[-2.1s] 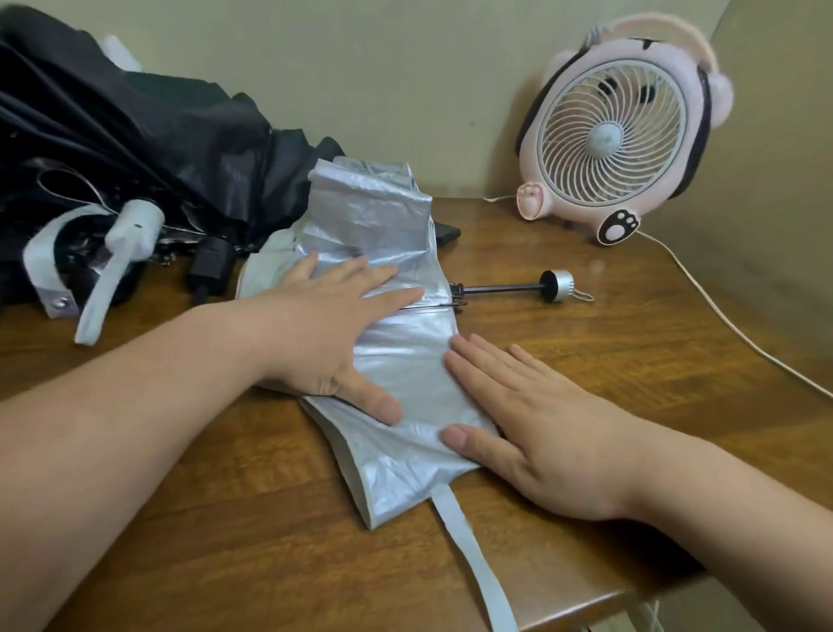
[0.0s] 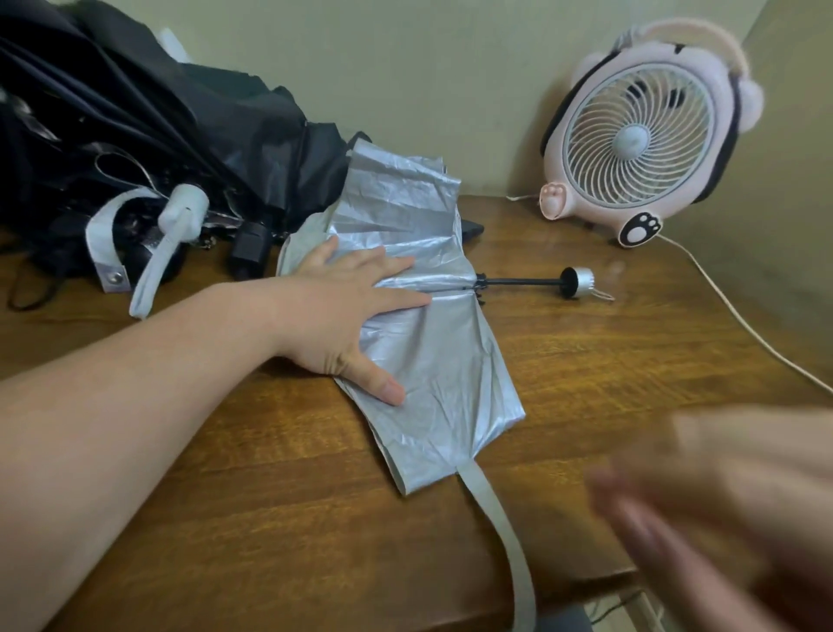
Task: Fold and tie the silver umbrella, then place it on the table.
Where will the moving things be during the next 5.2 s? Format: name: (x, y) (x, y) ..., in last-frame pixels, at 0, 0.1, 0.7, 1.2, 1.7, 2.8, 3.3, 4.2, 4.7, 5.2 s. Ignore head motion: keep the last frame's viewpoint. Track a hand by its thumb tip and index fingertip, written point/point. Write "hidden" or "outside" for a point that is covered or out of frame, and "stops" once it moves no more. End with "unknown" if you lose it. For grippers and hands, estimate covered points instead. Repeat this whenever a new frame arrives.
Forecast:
silver folding umbrella: (410, 292) (407, 288) (418, 286) (415, 289) (414, 293) (434, 277) (411, 282) (416, 292) (411, 286) (399, 287)
left hand: (408, 394)/(434, 287) (410, 394)/(436, 288) (433, 318)/(450, 270) (407, 281)/(428, 266) (391, 293)/(417, 281) (438, 393)/(426, 317) (383, 406)/(392, 337) (473, 425)/(454, 330) (484, 417)/(474, 320) (445, 393)/(449, 295)

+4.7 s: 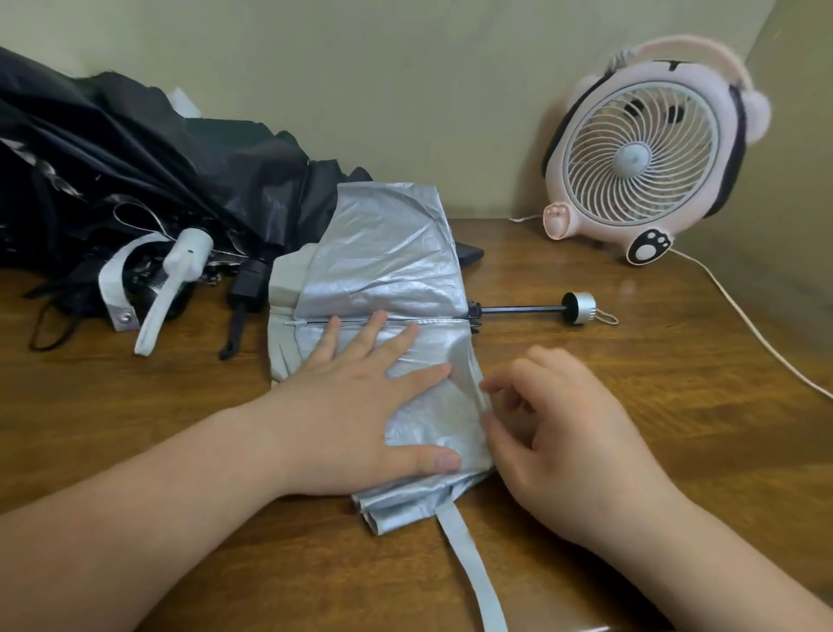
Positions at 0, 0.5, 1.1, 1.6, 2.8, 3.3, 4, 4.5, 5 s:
silver folding umbrella: (391, 323) (381, 324) (386, 334) (383, 322) (374, 315) (378, 314) (377, 320) (384, 316) (393, 320)
left hand: (461, 458)/(459, 354) (428, 431)/(433, 330) (439, 530)/(427, 376) (411, 456)/(394, 347) (393, 439)/(389, 338) (382, 444)/(388, 364) (402, 421)/(405, 327) (434, 408)/(396, 370) (488, 476)/(474, 339)
right hand: (489, 417)/(485, 393) (382, 389)/(388, 319) (394, 412)/(417, 337) (413, 351)/(423, 298) (528, 330)/(492, 300) (455, 355)/(463, 310) (454, 420)/(452, 398) (472, 430)/(466, 413) (481, 425)/(466, 374)

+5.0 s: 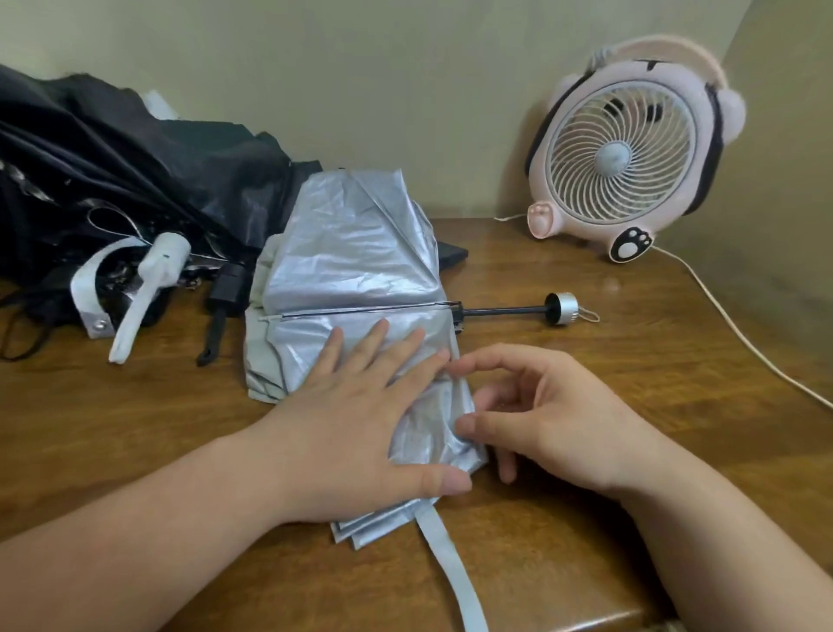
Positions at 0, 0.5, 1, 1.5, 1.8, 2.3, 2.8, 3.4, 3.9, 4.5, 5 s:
silver folding umbrella: (371, 323) (366, 321) (368, 320) (369, 322) (364, 322) (359, 328) (347, 324) (350, 326) (358, 323) (369, 318) (386, 311)
left hand: (466, 478)/(453, 341) (465, 481)/(455, 341) (466, 482)/(461, 347) (466, 458)/(473, 363) (462, 434)/(468, 356) (440, 479)/(417, 354) (404, 486)/(396, 353) (391, 479)/(384, 344) (351, 457)/(340, 414) (397, 337)/(370, 307) (442, 479)/(441, 341)
right hand: (460, 427)/(445, 376) (477, 414)/(469, 369) (467, 420)/(457, 376) (473, 434)/(460, 402) (414, 320)/(417, 277) (369, 370)/(390, 310) (407, 273)/(420, 215) (367, 220)/(374, 206) (474, 386)/(443, 325) (448, 397)/(470, 405) (446, 391)/(453, 341)

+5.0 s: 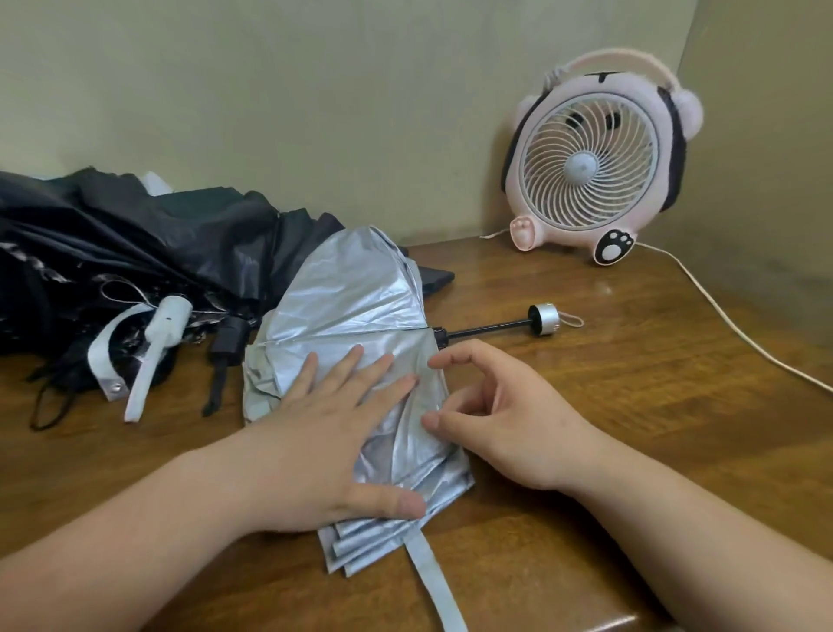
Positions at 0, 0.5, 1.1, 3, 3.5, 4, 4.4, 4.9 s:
silver folding umbrella: (362, 349) (354, 347) (348, 353) (330, 360) (340, 359) (346, 356) (355, 355) (333, 360)
left hand: (425, 506)/(420, 370) (417, 395)/(418, 359) (441, 496)/(425, 369) unknown
right hand: (425, 419)/(429, 369) (462, 419)/(433, 387) (449, 454)/(427, 391) (339, 435)/(320, 364) (338, 447)/(364, 342) (380, 279)/(391, 248) (373, 276)/(386, 254) (399, 290)/(402, 291)

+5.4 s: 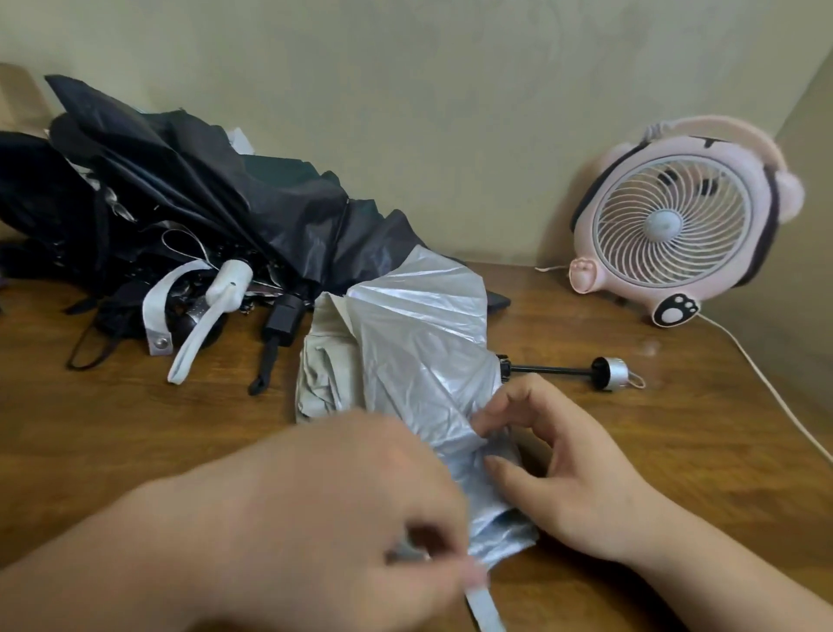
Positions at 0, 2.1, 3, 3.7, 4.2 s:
silver folding umbrella: (414, 365) (435, 359) (438, 362) (440, 363) (443, 367)
right hand: (496, 462)/(489, 422) (510, 440)/(507, 433) (519, 448)/(513, 420) (526, 455)/(516, 409) (517, 484)/(495, 410)

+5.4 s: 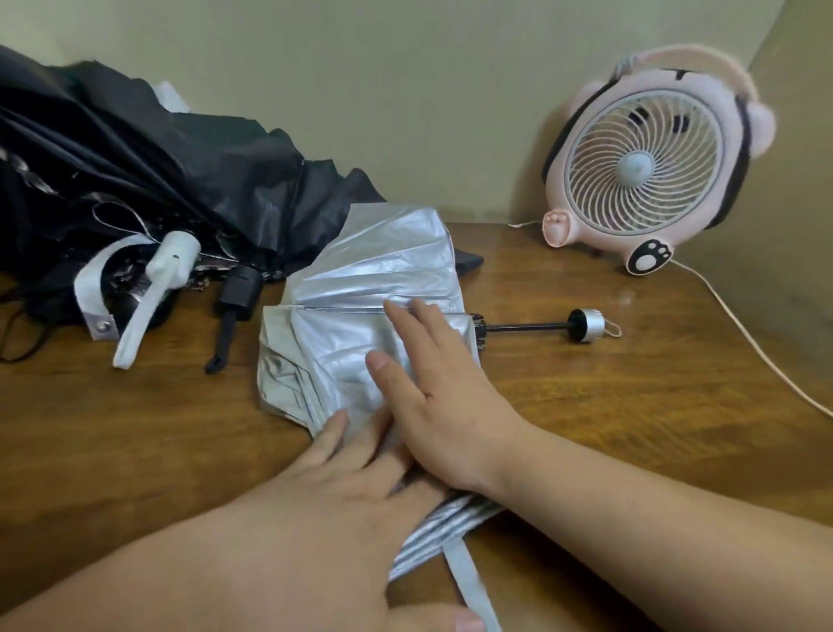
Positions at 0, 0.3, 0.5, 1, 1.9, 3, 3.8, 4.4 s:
silver folding umbrella: (375, 331) (373, 328) (372, 327) (379, 329) (371, 338) (416, 343) (397, 338) (390, 336)
right hand: (373, 352)/(387, 295) (418, 347)/(434, 288) (409, 345)/(434, 286) (410, 357)/(438, 287) (388, 393)/(382, 306) (537, 506)/(523, 447) (514, 503)/(487, 390) (515, 436)/(499, 421)

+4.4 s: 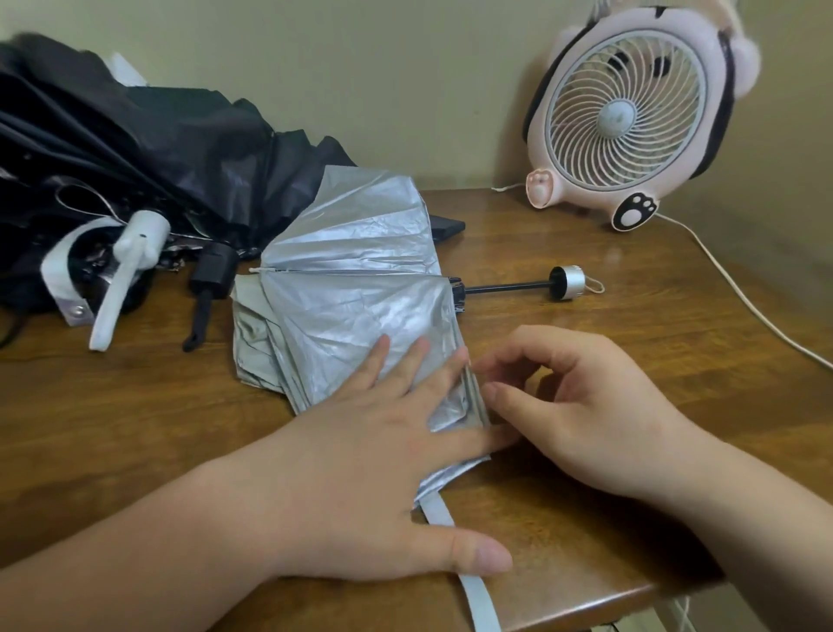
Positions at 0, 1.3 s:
left hand: (513, 553)/(542, 418) (485, 498)/(443, 344)
right hand: (489, 389)/(470, 375) (487, 397)/(459, 358)

